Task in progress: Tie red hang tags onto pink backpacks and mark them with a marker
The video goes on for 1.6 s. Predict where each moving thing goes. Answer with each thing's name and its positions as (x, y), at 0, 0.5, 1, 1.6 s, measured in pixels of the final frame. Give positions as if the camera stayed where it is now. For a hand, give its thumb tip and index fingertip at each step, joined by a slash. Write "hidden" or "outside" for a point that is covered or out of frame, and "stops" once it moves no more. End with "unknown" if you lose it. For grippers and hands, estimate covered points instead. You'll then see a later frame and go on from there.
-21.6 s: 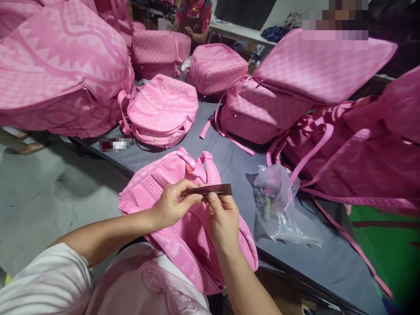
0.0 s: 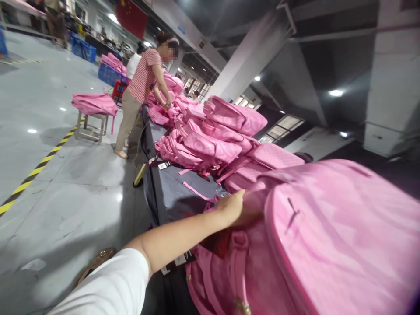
pink patterned backpack: hidden (295, 231) (265, 207) (265, 207)

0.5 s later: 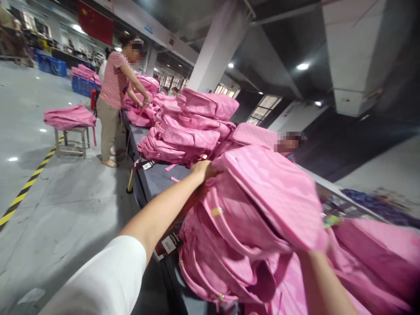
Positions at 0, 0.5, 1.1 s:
pink patterned backpack: (266, 199) (239, 184) (239, 184)
left hand: (219, 172)/(210, 171) (232, 178)/(231, 164) outside

